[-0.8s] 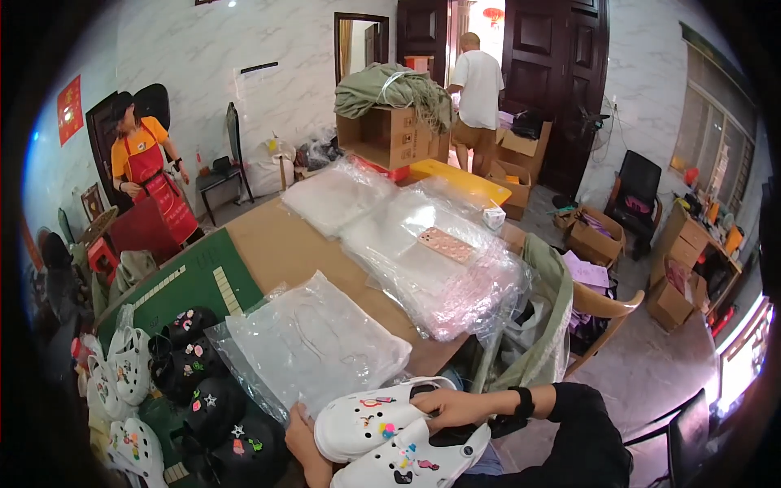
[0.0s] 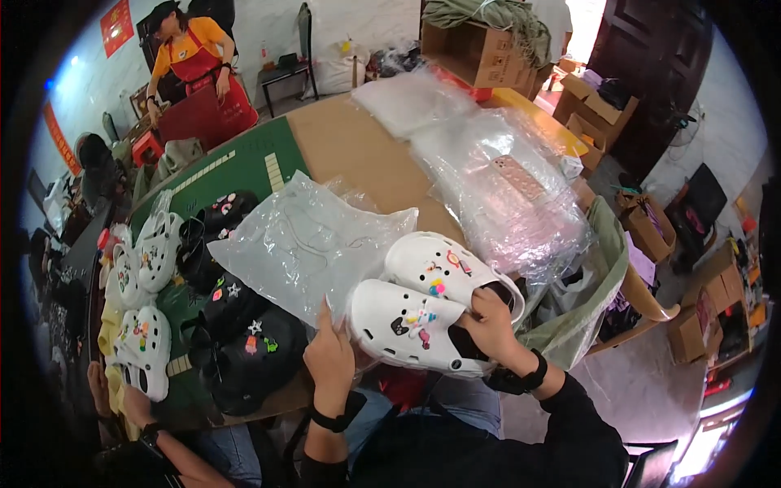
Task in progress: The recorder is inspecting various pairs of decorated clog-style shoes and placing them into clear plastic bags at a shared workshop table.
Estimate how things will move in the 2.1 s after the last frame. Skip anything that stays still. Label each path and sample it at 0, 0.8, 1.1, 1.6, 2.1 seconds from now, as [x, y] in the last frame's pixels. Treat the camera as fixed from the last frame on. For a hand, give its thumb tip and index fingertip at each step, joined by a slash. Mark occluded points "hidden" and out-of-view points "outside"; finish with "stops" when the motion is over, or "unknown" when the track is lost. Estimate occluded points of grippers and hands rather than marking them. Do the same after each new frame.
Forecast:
pair of white clogs with colorful charms: [430, 304] [416, 356] [418, 333] [429, 305] [428, 293]
translucent plastic bag with shoe outline print: [312, 248] [338, 250] [340, 249] [338, 244] [351, 228]
left hand: [341, 324]/[322, 298] [342, 316]/[338, 290] [350, 322]/[349, 292] [353, 323]/[339, 292] [359, 330]/[350, 299]
right hand: [456, 317]/[466, 311] [455, 348]/[441, 333] [454, 325]/[447, 314] [460, 309]/[463, 298] [458, 302]/[467, 304]

